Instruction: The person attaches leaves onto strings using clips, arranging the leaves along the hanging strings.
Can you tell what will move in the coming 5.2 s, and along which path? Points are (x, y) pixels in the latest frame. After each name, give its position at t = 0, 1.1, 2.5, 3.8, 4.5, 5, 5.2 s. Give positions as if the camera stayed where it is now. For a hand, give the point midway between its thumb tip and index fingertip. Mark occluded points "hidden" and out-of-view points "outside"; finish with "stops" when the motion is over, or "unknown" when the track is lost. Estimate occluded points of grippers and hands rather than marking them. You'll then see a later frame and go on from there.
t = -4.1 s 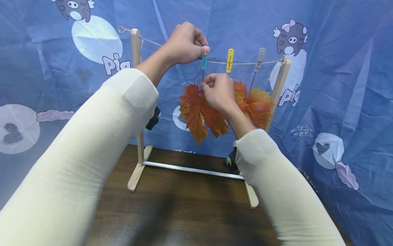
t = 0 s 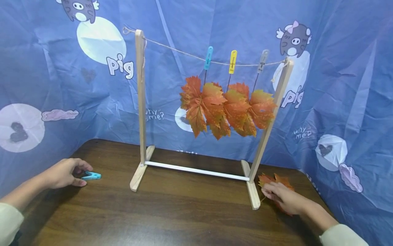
blue clothespin: (91, 176) (119, 152) (169, 46) (188, 55) (186, 57) stops
orange maple leaf: (276, 187) (224, 190) (186, 122) (183, 116) (183, 116) (181, 113) (180, 112)
left hand: (94, 175) (117, 151) (170, 41) (187, 49) stops
right hand: (262, 192) (215, 159) (185, 94) (182, 85) stops

